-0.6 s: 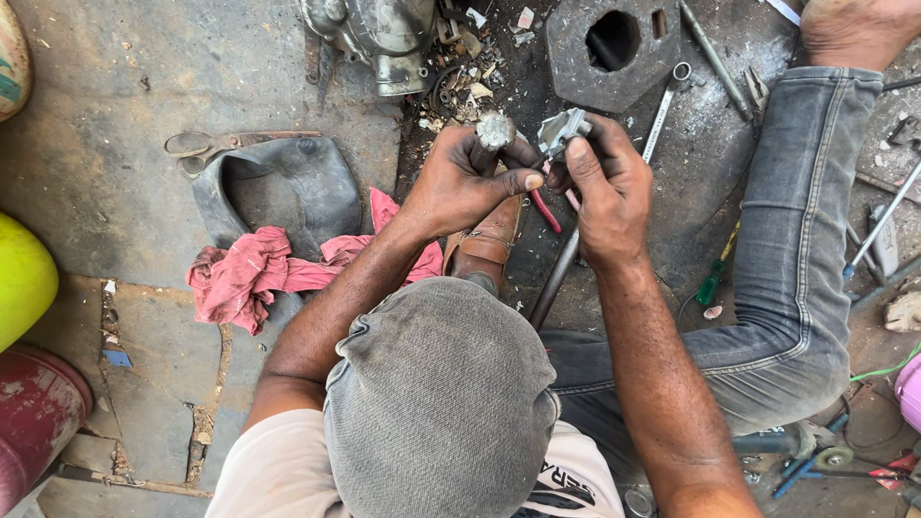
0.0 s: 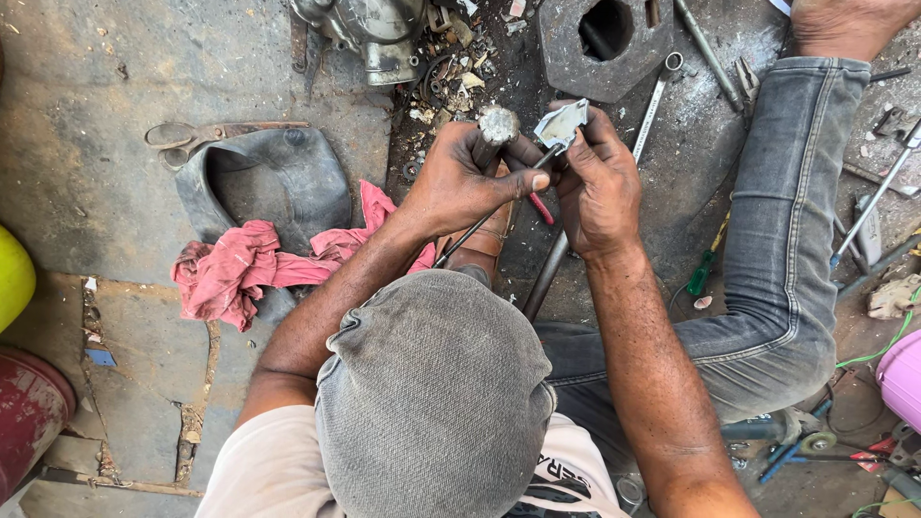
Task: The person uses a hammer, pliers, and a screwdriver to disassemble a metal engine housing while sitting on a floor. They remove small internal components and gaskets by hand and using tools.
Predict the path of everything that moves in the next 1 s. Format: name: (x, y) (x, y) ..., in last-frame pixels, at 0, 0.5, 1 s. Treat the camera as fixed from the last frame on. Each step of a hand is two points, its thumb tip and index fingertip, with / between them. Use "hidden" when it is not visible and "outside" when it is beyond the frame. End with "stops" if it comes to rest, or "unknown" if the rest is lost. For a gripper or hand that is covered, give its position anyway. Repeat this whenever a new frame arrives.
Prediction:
steel punch with mushroomed head: (494, 134) (509, 108) (553, 54)
small silver metal part with thin rod: (561, 124) (565, 109) (597, 37)
left hand: (543, 182)/(540, 168) (527, 143)/(522, 133) (569, 66)/(554, 42)
right hand: (578, 131)/(560, 107) (577, 137)/(574, 124) (566, 178)/(560, 172)

